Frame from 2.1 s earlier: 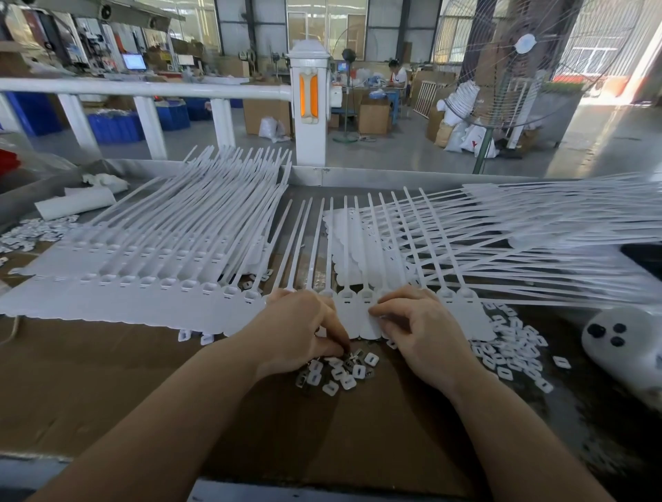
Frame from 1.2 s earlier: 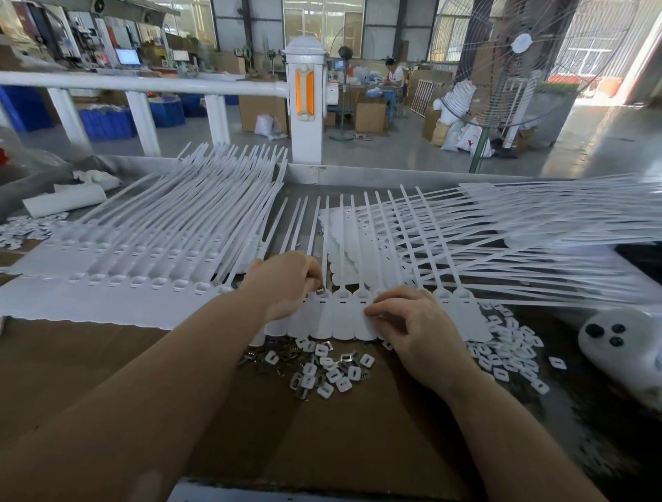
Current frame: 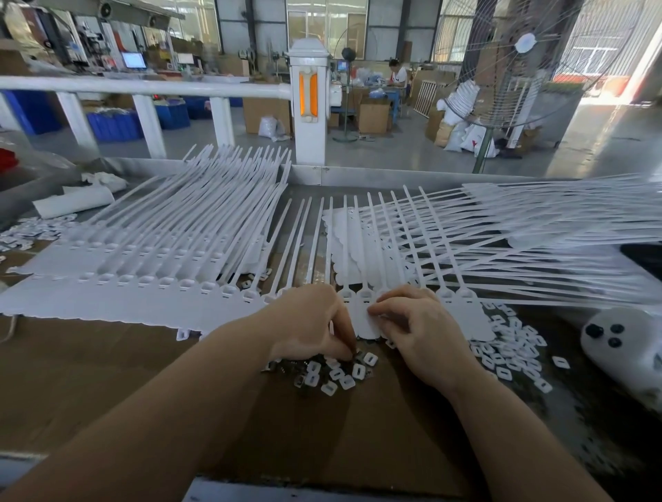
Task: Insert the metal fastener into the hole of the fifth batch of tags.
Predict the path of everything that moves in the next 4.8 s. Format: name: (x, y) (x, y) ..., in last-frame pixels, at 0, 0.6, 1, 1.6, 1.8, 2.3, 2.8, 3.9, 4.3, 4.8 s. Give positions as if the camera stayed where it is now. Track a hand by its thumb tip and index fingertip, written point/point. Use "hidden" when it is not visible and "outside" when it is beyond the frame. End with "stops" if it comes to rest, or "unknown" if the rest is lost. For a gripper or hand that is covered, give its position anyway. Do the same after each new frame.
small metal fastener: (353, 355) (345, 286) (347, 293) stops
small metal fastener: hidden hidden hidden hidden hidden hidden hidden hidden (359, 365) (353, 290)
left hand: (357, 351)/(365, 348) (344, 277)/(348, 282) (352, 279)/(354, 277) (353, 284)/(354, 283) (350, 296)/(358, 283) (343, 291)/(355, 285) (336, 289)/(355, 282) (358, 347)/(366, 346) (366, 359)/(372, 355) (352, 283)/(356, 288)
right hand: (376, 311)/(362, 304) (376, 309)/(364, 302) (377, 310)/(363, 303) (377, 310)/(363, 304) (376, 310)/(362, 302) (376, 310)/(362, 302) (375, 310)/(361, 303) (375, 310)/(361, 305) (375, 310)/(362, 302) (389, 301)/(376, 296)

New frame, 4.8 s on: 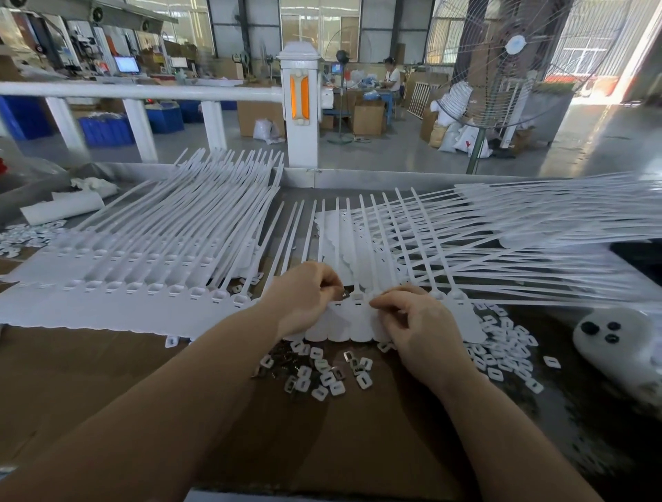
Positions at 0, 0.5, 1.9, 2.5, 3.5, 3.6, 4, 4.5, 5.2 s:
small metal fastener: (344, 293) (358, 295) stops
small metal fastener: hidden hidden hidden hidden hidden hidden (364, 362) (361, 345) (375, 288)
left hand: (343, 285)/(347, 291) (359, 286)/(356, 290) (358, 351)/(366, 348) (369, 361)/(371, 357) (360, 341)/(373, 342) (366, 341)/(379, 339) (372, 352)/(378, 346) (370, 340)/(368, 343) (373, 280)/(376, 286)
right hand: (380, 303)/(367, 299) (381, 302)/(368, 298) (380, 303)/(369, 299) (380, 303)/(369, 300) (381, 302)/(369, 297) (380, 303)/(369, 297) (382, 302)/(371, 297) (384, 302)/(371, 296) (408, 288)/(398, 281)

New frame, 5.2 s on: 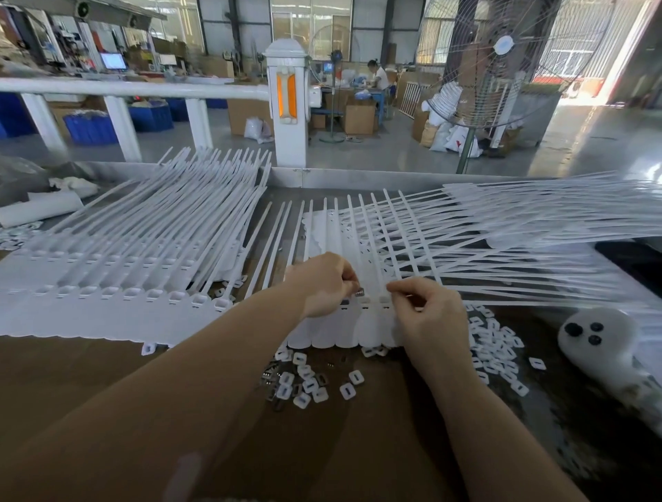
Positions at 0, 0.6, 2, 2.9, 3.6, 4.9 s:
small metal fastener: (361, 290) (359, 295) (363, 304) stops
small metal fastener: hidden hidden (334, 366) (361, 298) (389, 300) hidden
left hand: (359, 282)/(362, 288) (360, 283)/(362, 283) (341, 352)/(348, 347) (362, 288)/(359, 294) (390, 293)/(383, 293) (408, 345)/(414, 345)
right hand: (394, 291)/(384, 283) (400, 290)/(391, 283) (397, 291)/(388, 284) (407, 287)/(402, 279) (406, 284)/(400, 278) (413, 286)/(405, 277)

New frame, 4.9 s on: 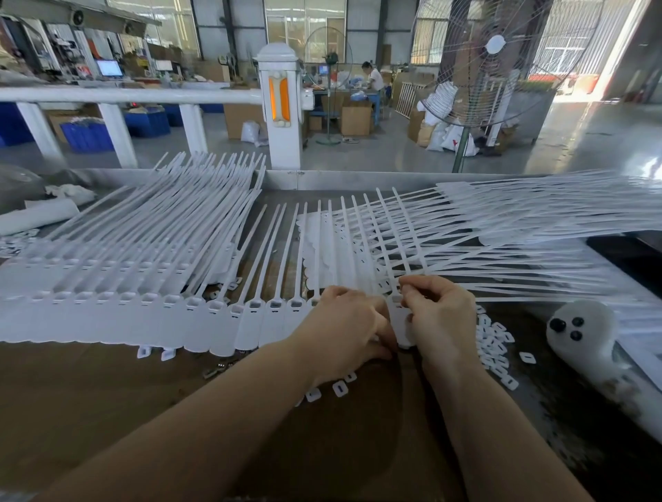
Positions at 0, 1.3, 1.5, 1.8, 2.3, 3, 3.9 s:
small metal fastener: hidden (370, 372) (368, 371) (387, 326) (396, 294) (397, 287) (397, 302)
left hand: (399, 342)/(406, 342) (333, 344)/(339, 333) (339, 346)/(351, 312) (338, 344)/(350, 322) (341, 349)/(350, 321) (337, 342)/(348, 324) (336, 339)/(348, 325)
right hand: (404, 284)/(396, 275) (362, 364)/(360, 352) (359, 361)/(356, 354) (385, 324)/(380, 324) (400, 284)/(394, 287) (404, 278)/(395, 272) (422, 305)/(389, 288)

